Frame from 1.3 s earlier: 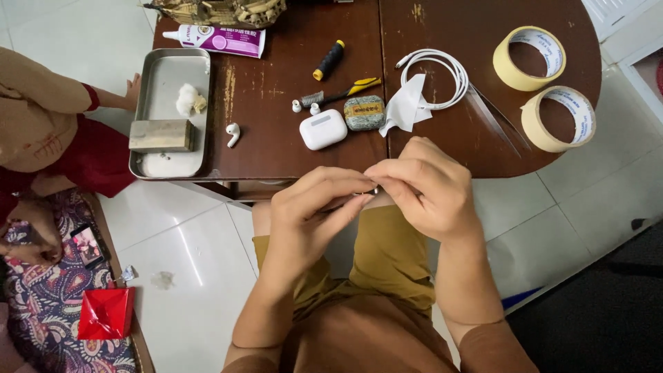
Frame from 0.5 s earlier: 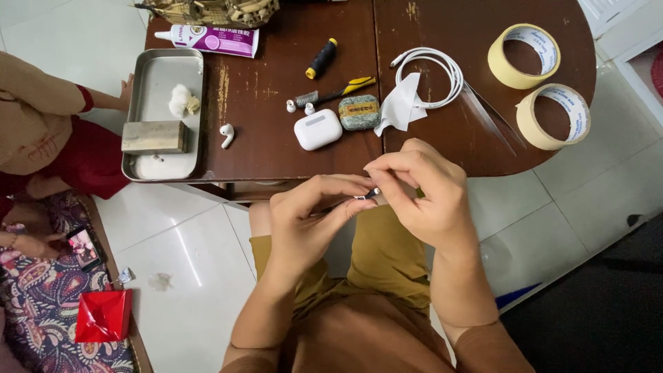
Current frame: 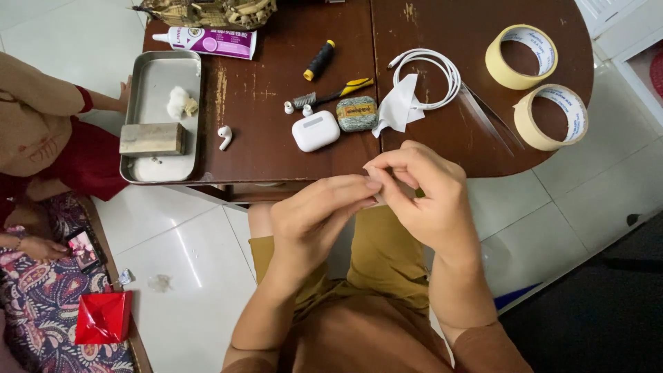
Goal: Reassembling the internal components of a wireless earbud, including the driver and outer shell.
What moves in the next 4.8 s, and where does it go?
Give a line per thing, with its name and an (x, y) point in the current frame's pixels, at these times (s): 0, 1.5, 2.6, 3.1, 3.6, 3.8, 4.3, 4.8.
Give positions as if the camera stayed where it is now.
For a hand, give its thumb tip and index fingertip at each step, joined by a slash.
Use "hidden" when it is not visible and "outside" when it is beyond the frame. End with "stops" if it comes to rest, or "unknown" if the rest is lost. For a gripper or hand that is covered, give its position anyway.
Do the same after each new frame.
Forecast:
white earbud with black-wrapped stem: hidden (364, 187) (366, 188) (373, 184) stops
left hand: (374, 199)/(380, 189) (370, 193)/(367, 177) (373, 197)/(368, 179) (375, 190)/(369, 184) (374, 187)/(371, 181) (381, 194)/(374, 177) (374, 194)/(361, 168) (375, 188)/(367, 182)

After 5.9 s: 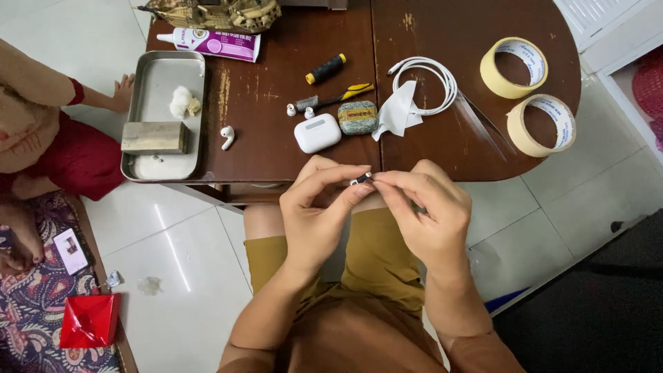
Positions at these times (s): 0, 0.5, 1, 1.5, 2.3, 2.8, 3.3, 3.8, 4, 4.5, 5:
white earbud with black-wrapped stem: (360, 179) (361, 174) (366, 182) (365, 183) (365, 188) (360, 176) (350, 162) (353, 164) (354, 166) (341, 164) (345, 163)
left hand: (372, 185)/(364, 167) (374, 181)/(366, 160) (376, 189)/(369, 175) (373, 194)/(365, 172) (372, 191)/(364, 179) (363, 178)/(359, 170) (348, 164)/(348, 155) (347, 167)/(347, 160) (347, 167)/(347, 161) (345, 163)/(354, 166) (351, 164)/(355, 163)
right hand: (380, 176)/(377, 176) (381, 168)/(377, 168) (380, 168)/(376, 169) (380, 169)/(376, 170) (379, 178)/(375, 178) (367, 166)/(368, 169) (360, 155)/(358, 159) stops

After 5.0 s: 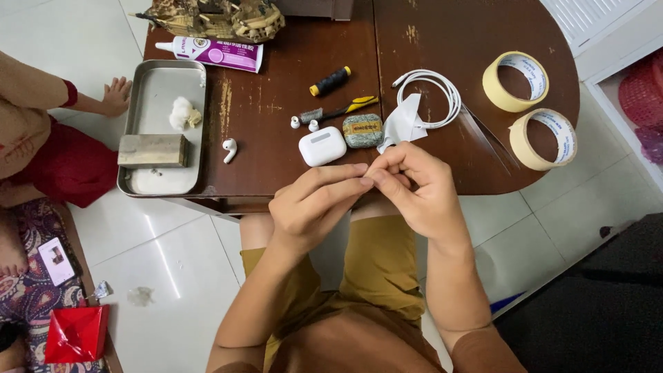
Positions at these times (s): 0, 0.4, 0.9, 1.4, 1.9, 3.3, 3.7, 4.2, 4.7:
left hand: (364, 179)/(370, 179) (365, 179)/(373, 176) (362, 179)/(364, 170) (363, 184)/(360, 164) (366, 186)/(363, 164) (358, 112)/(357, 99) (354, 31)/(352, 23) (343, 21)/(342, 16) outside
right hand: (372, 172)/(368, 176) (372, 170)/(369, 176) (371, 170)/(365, 174) (375, 172)/(368, 176) (373, 174)/(367, 179) (371, 113)/(360, 108) (371, 14)/outside (357, 39)/(343, 19) (378, 42)/(368, 43)

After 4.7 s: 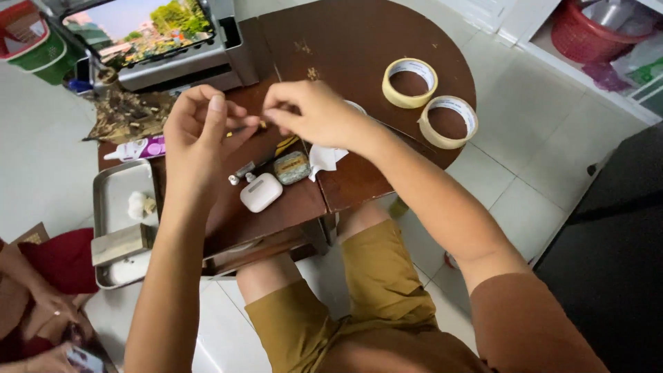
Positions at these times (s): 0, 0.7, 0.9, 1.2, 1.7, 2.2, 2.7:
left hand: (214, 98)/(219, 95) (254, 142)/(264, 135) (257, 140)/(278, 137) (235, 120)/(255, 93) (243, 147)/(255, 124) (249, 151)/(259, 147) (252, 146)/(249, 162)
right hand: (273, 114)/(266, 117) (285, 105)/(278, 105) (284, 108)/(276, 106) (279, 106)/(267, 112) (285, 118)/(277, 128) (273, 113)/(256, 113) (267, 128)/(268, 142)

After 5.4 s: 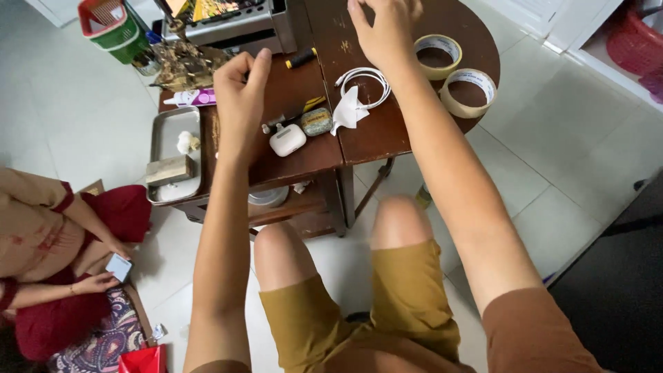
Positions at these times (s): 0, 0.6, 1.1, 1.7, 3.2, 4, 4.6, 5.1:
white earbud with black-wrapped stem: hidden hidden (311, 126) (306, 127) (316, 120) (326, 126) (319, 125) (318, 126)
left hand: (265, 54)/(256, 88) (293, 103)/(318, 100) (316, 143)/(293, 93) (317, 142)/(278, 90) (300, 147)/(273, 101) (310, 143)/(307, 128) (306, 146)/(306, 137) (306, 145)/(304, 138)
right hand: (351, 0)/(356, 6) (316, 77)/(315, 69) (350, 106)/(341, 97) (314, 138)/(307, 116) (321, 129)/(317, 116) (333, 130)/(329, 117) (324, 128)/(320, 114) (324, 129)/(318, 118)

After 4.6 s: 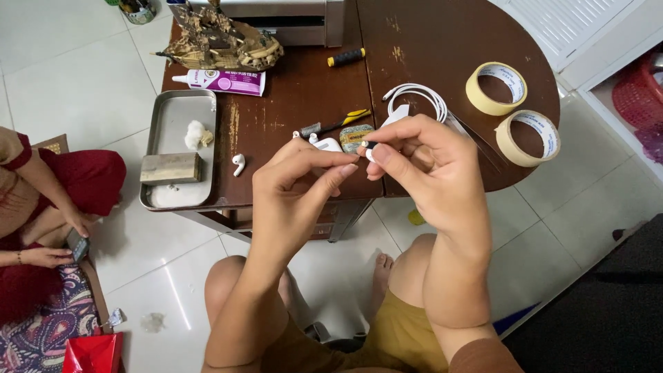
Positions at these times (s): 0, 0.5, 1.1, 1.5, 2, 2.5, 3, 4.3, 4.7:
white earbud with black-wrapped stem: (370, 151) (367, 152) (357, 150) stops
left hand: (348, 172)/(351, 163) (347, 171)/(345, 162) (361, 174)/(342, 133) (353, 162)/(343, 142) (348, 161)/(345, 146) (340, 158)/(338, 147) stops
right hand: (376, 156)/(372, 137) (375, 157)/(369, 142) (366, 155)/(359, 145) (366, 152)/(360, 144) (364, 155)/(363, 144) (362, 170)/(359, 147) (361, 170)/(360, 149) (359, 166)/(350, 140) (361, 164)/(353, 139)

